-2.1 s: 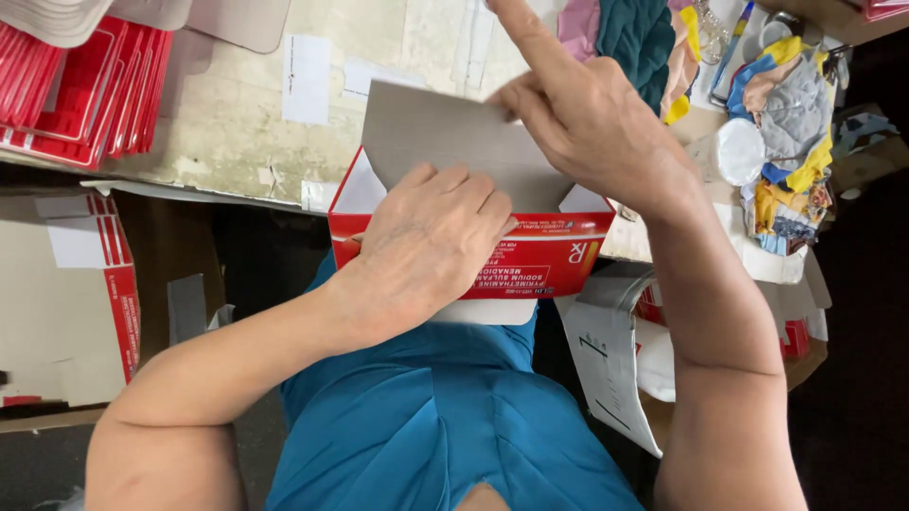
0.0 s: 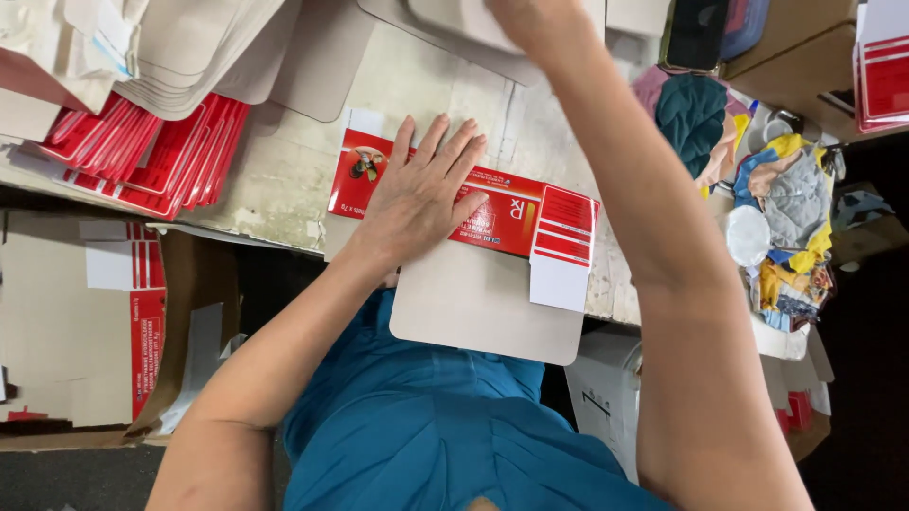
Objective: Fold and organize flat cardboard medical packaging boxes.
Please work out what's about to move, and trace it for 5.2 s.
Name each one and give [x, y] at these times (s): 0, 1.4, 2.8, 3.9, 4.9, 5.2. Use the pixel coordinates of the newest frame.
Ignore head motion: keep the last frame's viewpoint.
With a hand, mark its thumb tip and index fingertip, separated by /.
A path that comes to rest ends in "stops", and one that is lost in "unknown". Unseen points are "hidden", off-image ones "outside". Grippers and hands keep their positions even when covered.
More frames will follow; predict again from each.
red and white medicine carton: hidden [542, 241] [480, 242] [501, 237] [510, 233] [493, 272]
left hand: [484, 198]/[478, 137] [412, 142]/[441, 118] [450, 247]/[420, 155] [457, 240]/[427, 166] [521, 168]/[568, 115] [542, 173]/[546, 145]

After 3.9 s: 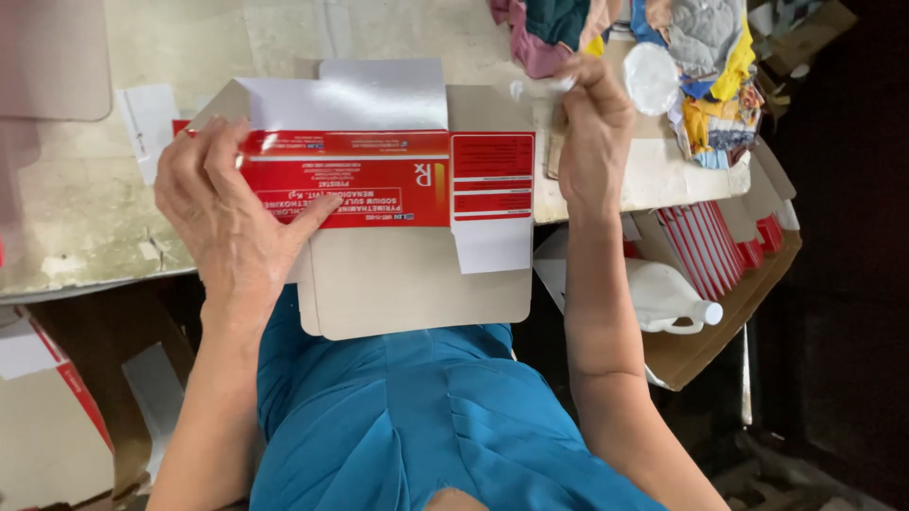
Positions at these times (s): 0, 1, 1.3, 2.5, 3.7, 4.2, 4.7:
red and white medicine carton: [376, 192] [366, 187] [363, 237] [387, 241] [333, 210] stops
left hand: [331, 211]/[243, 141] [337, 108]/[345, 21] [371, 105]/[363, 69] [386, 189]/[367, 187] [343, 156]/[315, 98] [349, 151]/[317, 93] [344, 155]/[310, 92]
right hand: [552, 96]/[541, 91] [471, 139]/[559, 77] [426, 203]/[498, 47] [496, 132]/[484, 8] unknown

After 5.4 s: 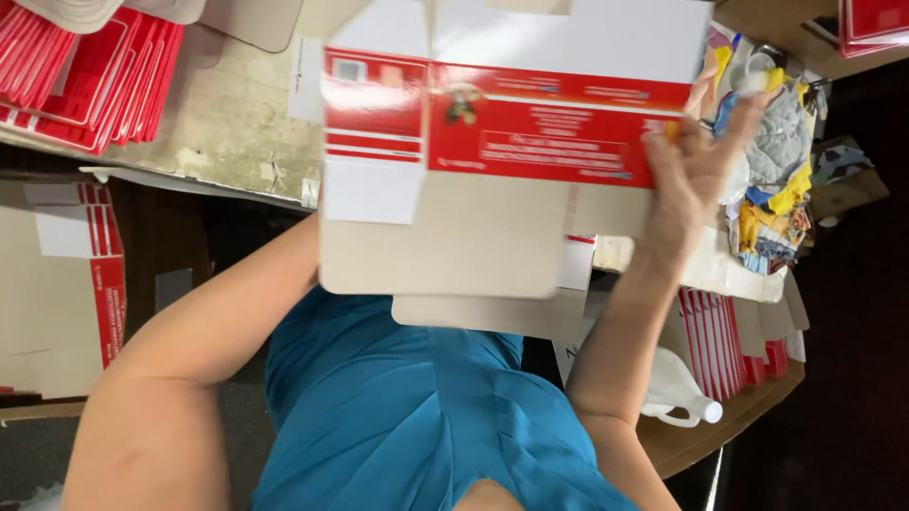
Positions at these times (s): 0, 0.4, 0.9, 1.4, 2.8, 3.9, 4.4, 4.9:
red and white medicine carton: [511, 149] [580, 190] [518, 199] [460, 180] [475, 190] [497, 193] [491, 195] [482, 219]
left hand: [467, 131]/[461, 80] [418, 105]/[425, 55] [380, 101]/[414, 87] [377, 105]/[373, 64] [436, 203]/[401, 104] [451, 192]/[401, 137] [470, 172]/[497, 101] [502, 132]/[534, 63]
right hand: [642, 144]/[755, 99] [750, 197]/[881, 156] [643, 179]/[682, 112] [551, 166]/[658, 124] [661, 169]/[640, 139] [469, 121]/[417, 73] [581, 151]/[683, 112] [534, 223]/[614, 95]

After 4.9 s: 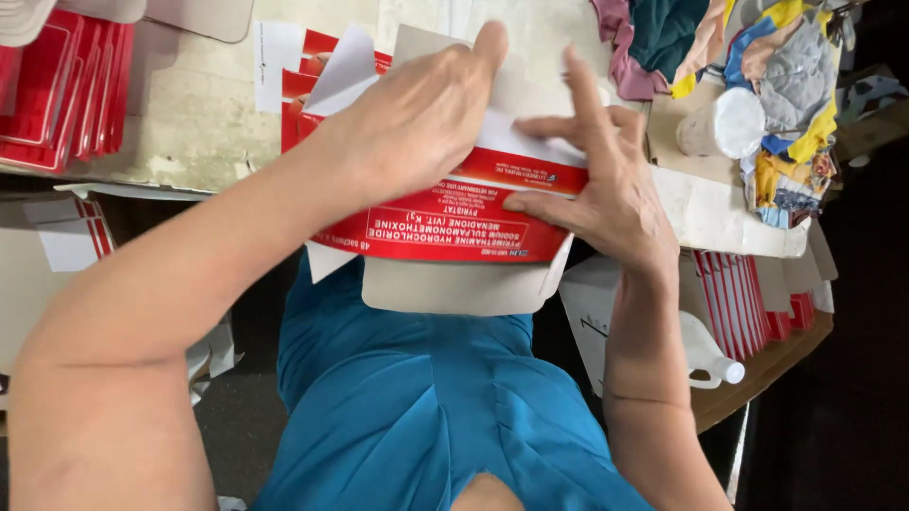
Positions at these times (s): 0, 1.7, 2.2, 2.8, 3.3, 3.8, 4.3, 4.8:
red and white medicine carton: [454, 206] [279, 131] stops
red and white medicine carton: hidden hidden hidden [462, 142] [569, 168] [471, 193] [440, 158] [461, 172]
left hand: [462, 111]/[485, 31] [471, 165]/[444, 65] [458, 160]/[435, 77] [390, 138]/[375, 81] [384, 81]/[376, 17] [347, 102]/[364, 79] [334, 82]/outside [407, 182]/[348, 79]

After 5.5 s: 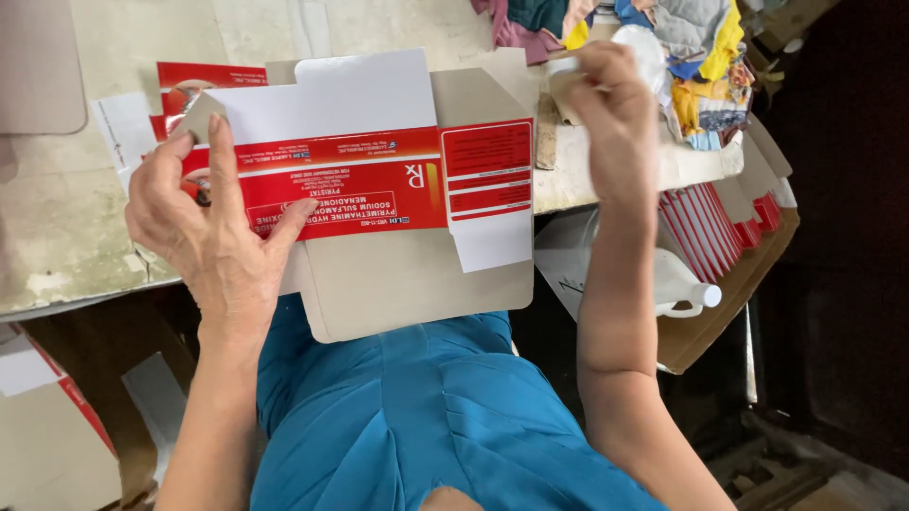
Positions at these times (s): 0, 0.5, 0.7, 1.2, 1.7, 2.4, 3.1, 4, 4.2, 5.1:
red and white medicine carton: [369, 192] [359, 199] [360, 198] [344, 217] [353, 215] [369, 249] [424, 248] [351, 220] stops
left hand: [312, 218]/[221, 141] [307, 212]/[212, 169] [308, 212]/[222, 183] [305, 214]/[213, 181] [319, 65]/outside [372, 177]/[338, 100] [439, 219]/[412, 206] [360, 177]/[333, 103] stops
right hand: [579, 83]/[574, 65] [536, 100]/[502, 81] [490, 92]/[469, 85] [320, 139]/[245, 138] [502, 102]/[597, 53] [448, 225]/[440, 91] [449, 169]/[366, 40] unknown

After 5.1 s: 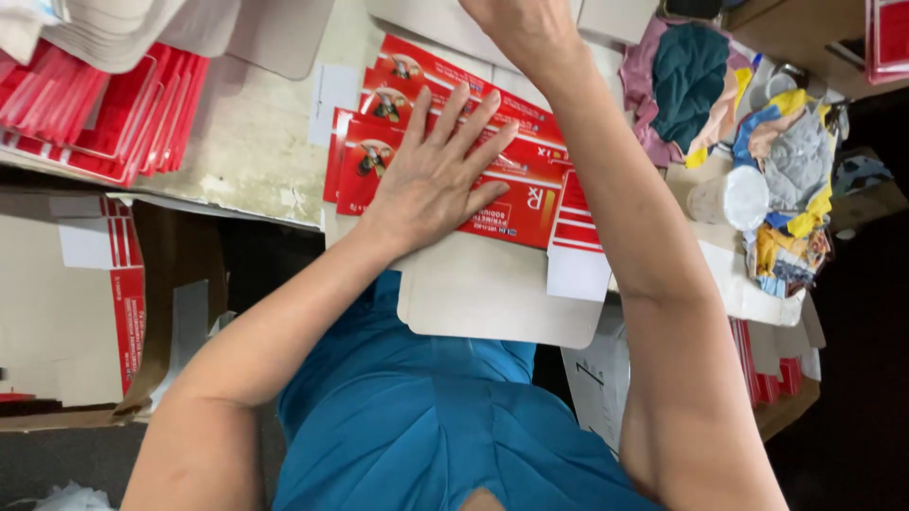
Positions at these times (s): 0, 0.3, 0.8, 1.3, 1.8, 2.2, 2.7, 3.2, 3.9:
red and white medicine carton: hidden hidden [481, 165] [579, 203] [538, 213] [473, 198] [501, 213] [489, 208] [498, 200]
left hand: [505, 188]/[509, 121] [503, 191]/[503, 124] [441, 170]/[458, 158] [408, 116]/[389, 51] [392, 109]/[428, 76] [325, 85]/[366, 73] [437, 202]/[419, 117] [445, 217]/[401, 125] [446, 207]/[412, 117]

